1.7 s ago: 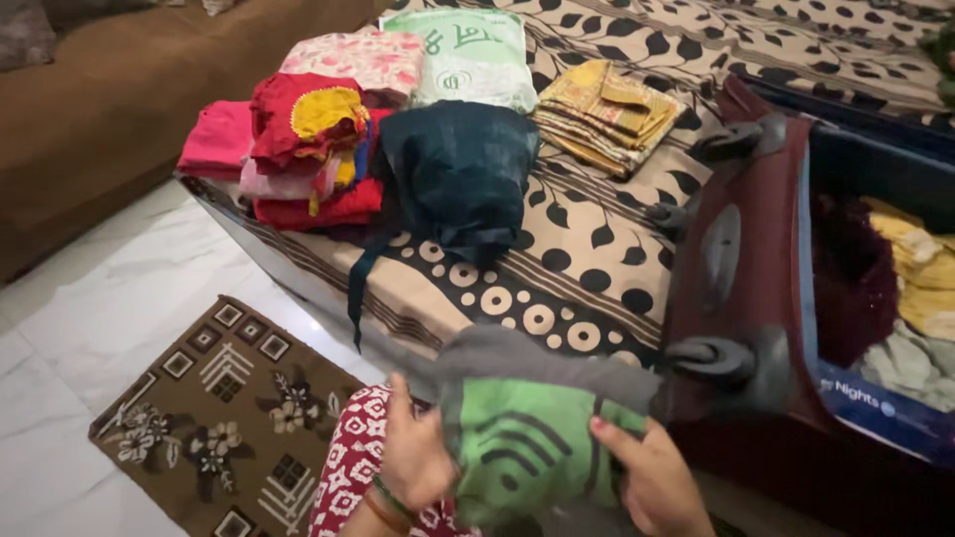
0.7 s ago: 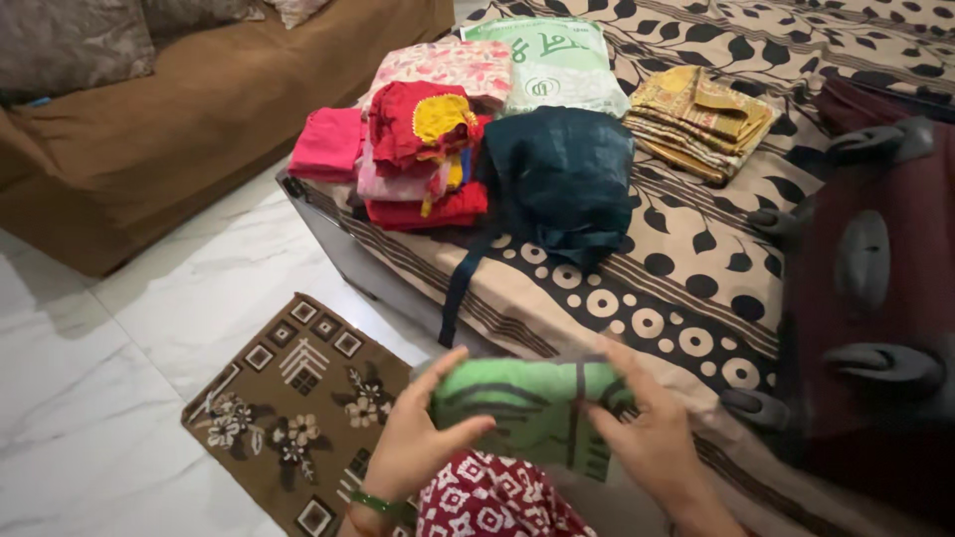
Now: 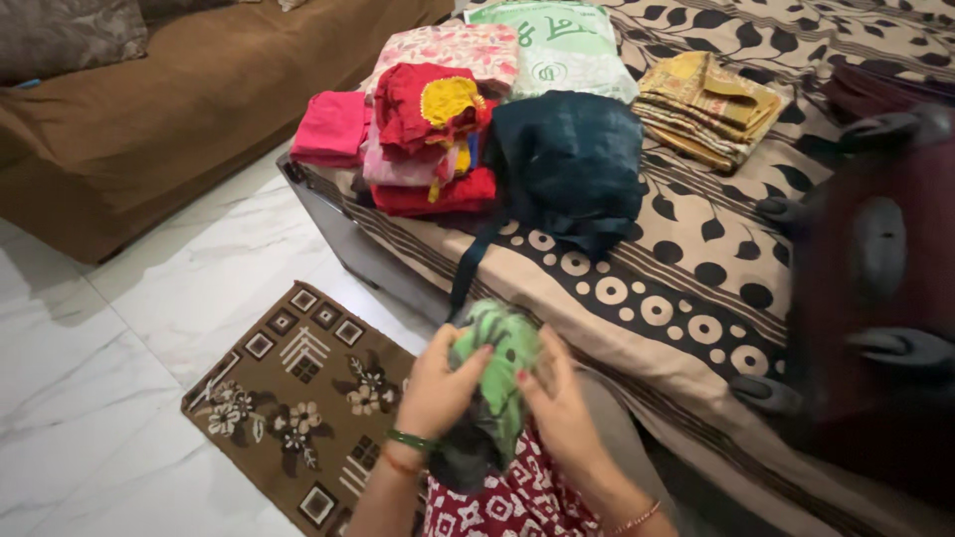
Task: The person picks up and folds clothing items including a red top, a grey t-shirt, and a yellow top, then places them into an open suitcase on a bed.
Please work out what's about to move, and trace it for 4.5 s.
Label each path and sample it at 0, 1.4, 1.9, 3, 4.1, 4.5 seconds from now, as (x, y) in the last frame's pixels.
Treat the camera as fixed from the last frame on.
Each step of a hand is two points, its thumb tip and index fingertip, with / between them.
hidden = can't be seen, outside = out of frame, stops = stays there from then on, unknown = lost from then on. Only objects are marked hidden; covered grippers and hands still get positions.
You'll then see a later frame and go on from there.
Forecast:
grey and green t-shirt: (486, 385) (439, 102) (439, 110) (447, 110) (433, 105) (433, 105)
left hand: (491, 352)/(481, 349) (472, 91)/(469, 68) (475, 114)/(460, 91) (477, 134)/(451, 98) (520, 301)/(509, 300) (601, 90)/(575, 96)
right hand: (528, 365)/(544, 330) (469, 110)/(454, 116) (488, 123)/(472, 126) (480, 186)/(496, 159) (565, 320)/(602, 261) (566, 326)/(594, 258)

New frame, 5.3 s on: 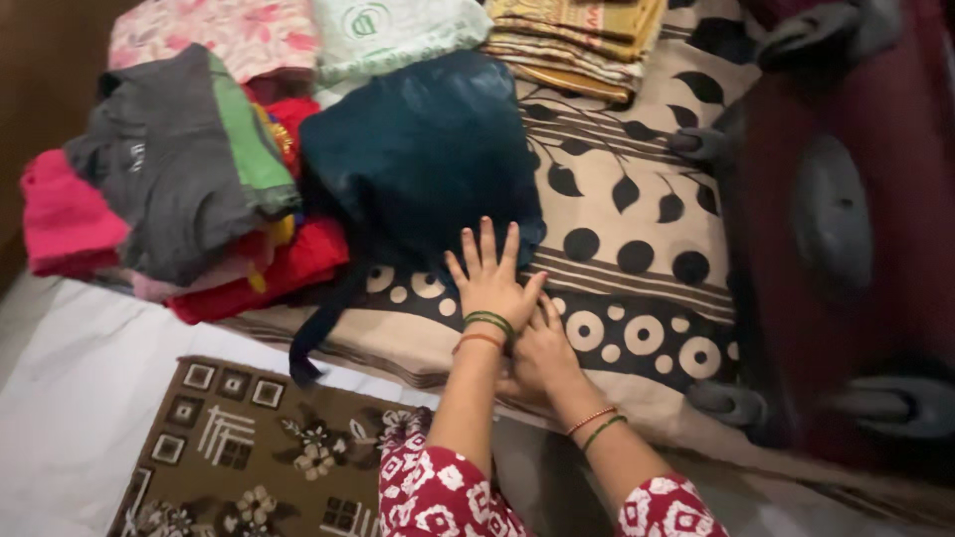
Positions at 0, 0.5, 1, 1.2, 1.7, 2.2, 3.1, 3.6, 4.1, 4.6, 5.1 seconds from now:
left hand: (545, 278)/(514, 226) (524, 274)/(515, 224) (531, 339)/(527, 305) (581, 391)/(566, 355) outside outside outside outside outside outside (918, 261)/outside
right hand: (492, 372)/(493, 307) (509, 350)/(502, 319) (493, 393)/(486, 333) (555, 486)/(540, 420) outside outside outside outside outside outside (907, 218)/outside

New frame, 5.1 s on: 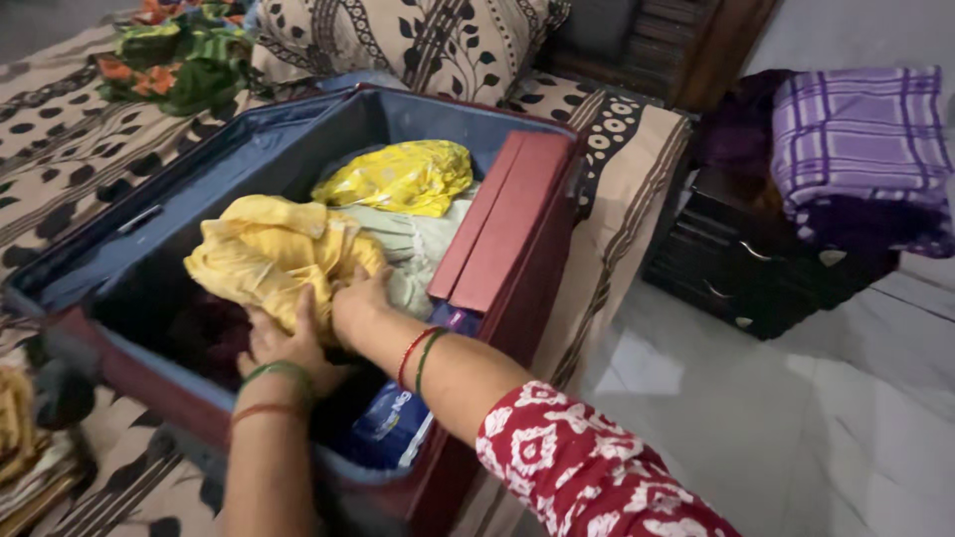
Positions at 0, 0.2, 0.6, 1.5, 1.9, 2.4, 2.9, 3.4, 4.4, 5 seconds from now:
yellow top with white patches: (284, 257) (280, 253) (277, 253) (240, 251) (291, 246) (311, 248) (314, 270) (381, 245) (893, 333) (936, 354)
left hand: (360, 369)/(307, 288) (353, 361)/(301, 285) (320, 342)/(264, 317) (353, 359)/(300, 291) (345, 313)/(298, 262) (334, 298)/(295, 258) (298, 287)/(285, 261) (297, 283)/(225, 243) (776, 335)/(789, 310) (942, 271)/(930, 269)
right hand: (345, 339)/(339, 295) (336, 327)/(330, 283) (316, 315)/(288, 267) (310, 285)/(284, 253) (354, 303)/(351, 299) (376, 296)/(357, 260) (355, 321)/(397, 203) (425, 243)/(437, 209) outside outside

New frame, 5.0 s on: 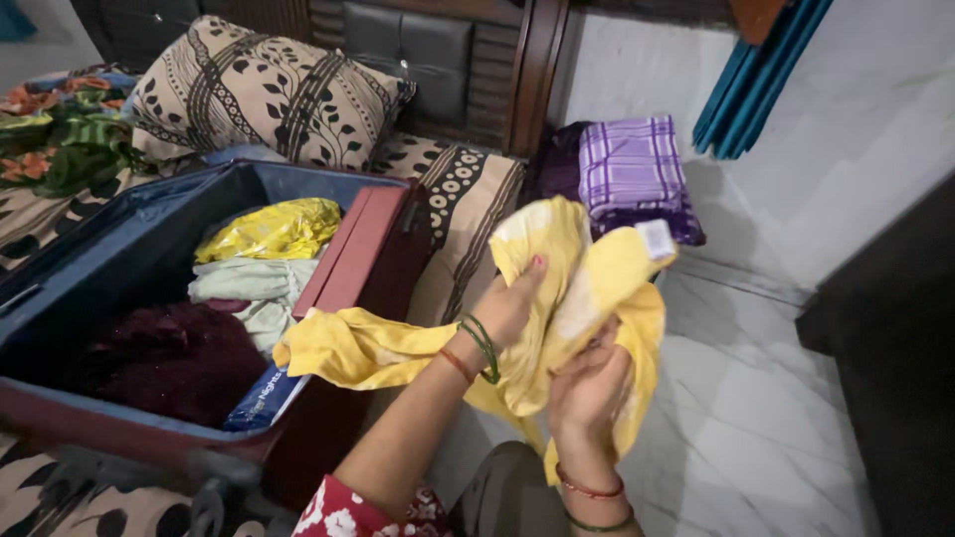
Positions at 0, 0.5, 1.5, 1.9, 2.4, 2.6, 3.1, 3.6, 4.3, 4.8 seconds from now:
yellow top with white patches: (567, 306) (544, 332) (509, 397) (441, 427) (429, 452) (423, 465) (414, 426) (458, 405) (435, 418) (480, 386)
left hand: (540, 257)/(553, 260) (619, 363)/(600, 355) (448, 375)/(455, 365) (417, 402)/(422, 397) (401, 407)/(409, 411) (387, 415)/(396, 421) (369, 413)/(342, 378) (447, 438)/(412, 393) (428, 428)/(435, 403) (451, 368)/(466, 348)
right hand: (619, 341)/(602, 303) (572, 372)/(575, 347) (566, 352)/(550, 335) (439, 415)/(447, 383) (437, 446)/(429, 401) (433, 462)/(418, 425) (437, 432)/(436, 402) (496, 389)/(476, 364) (446, 436)/(454, 388) (487, 404)/(531, 351)

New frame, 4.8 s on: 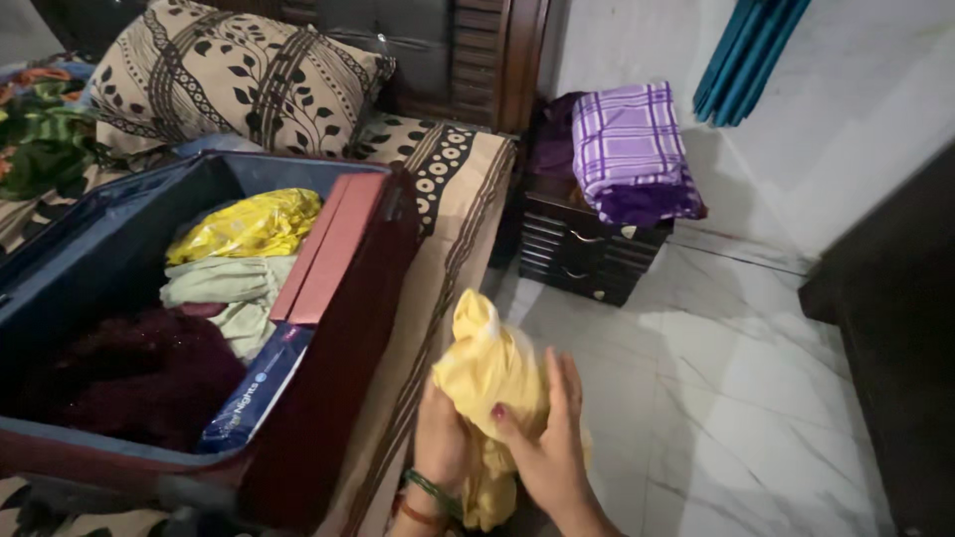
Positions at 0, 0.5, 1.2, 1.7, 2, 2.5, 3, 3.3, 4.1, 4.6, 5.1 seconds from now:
yellow top with white patches: (492, 391) (495, 401) (467, 404) (446, 438) (472, 433) (469, 415) (478, 388) (486, 415) (424, 451) (517, 445) (498, 430)
left hand: (462, 373)/(477, 350) (429, 364)/(449, 347) (433, 388)/(455, 368) (389, 409)/(401, 382) (310, 403)/(338, 391) (285, 317)/(309, 317) (425, 311)/(407, 245) (518, 450)/(456, 374) (298, 415)/(284, 417) (491, 446)/(482, 411) (351, 385)/(373, 377)
right hand: (500, 410)/(546, 354) (552, 379)/(532, 376) (472, 446)/(495, 390) (508, 412)/(497, 408) (592, 367)/(574, 381) (609, 382)/(621, 342) (446, 450)/(482, 371) (485, 410)/(490, 368) (541, 355)/(536, 335) (543, 381)/(512, 374) (642, 342)/(629, 323)

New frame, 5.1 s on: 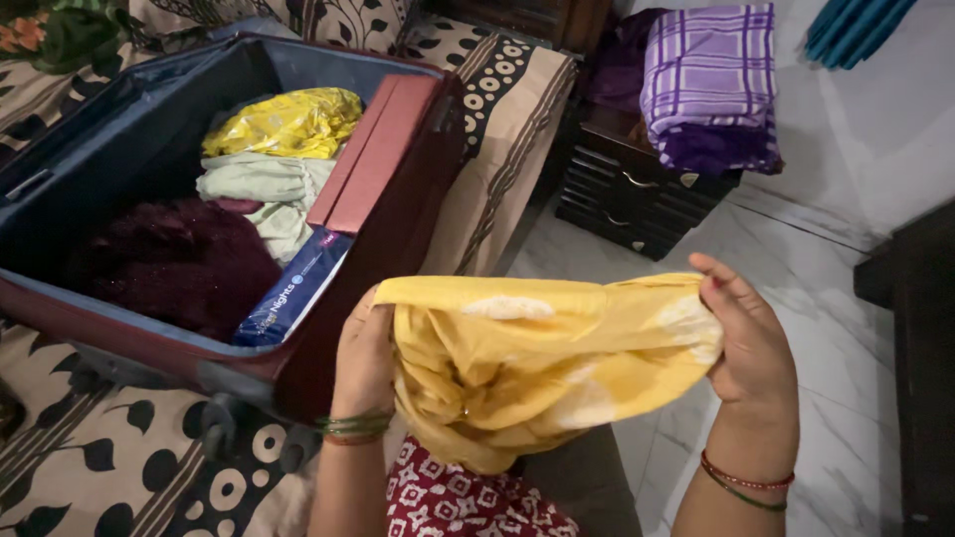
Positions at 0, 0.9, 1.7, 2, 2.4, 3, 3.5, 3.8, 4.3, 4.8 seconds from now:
yellow top with white patches: (537, 358) (491, 356) (528, 354) (474, 384) (471, 379) (513, 382) (474, 376) (472, 367) (466, 375) (487, 379)
left hand: (386, 294)/(410, 288) (429, 277)/(409, 232) (371, 317)/(407, 313) (406, 320)/(442, 315) (396, 330)/(400, 302) (487, 350)/(500, 351) (433, 324)/(449, 324) (481, 359)/(466, 323) (440, 340)/(463, 324) (474, 354)/(489, 336)
right hand: (710, 283)/(698, 261) (544, 346)/(527, 323) (630, 314)/(633, 302) (543, 367)/(549, 344) (525, 355)/(514, 350) (526, 342)/(519, 343) (496, 376)/(482, 370) (475, 388)/(497, 317) (500, 363)/(496, 347) (482, 395)/(480, 373)

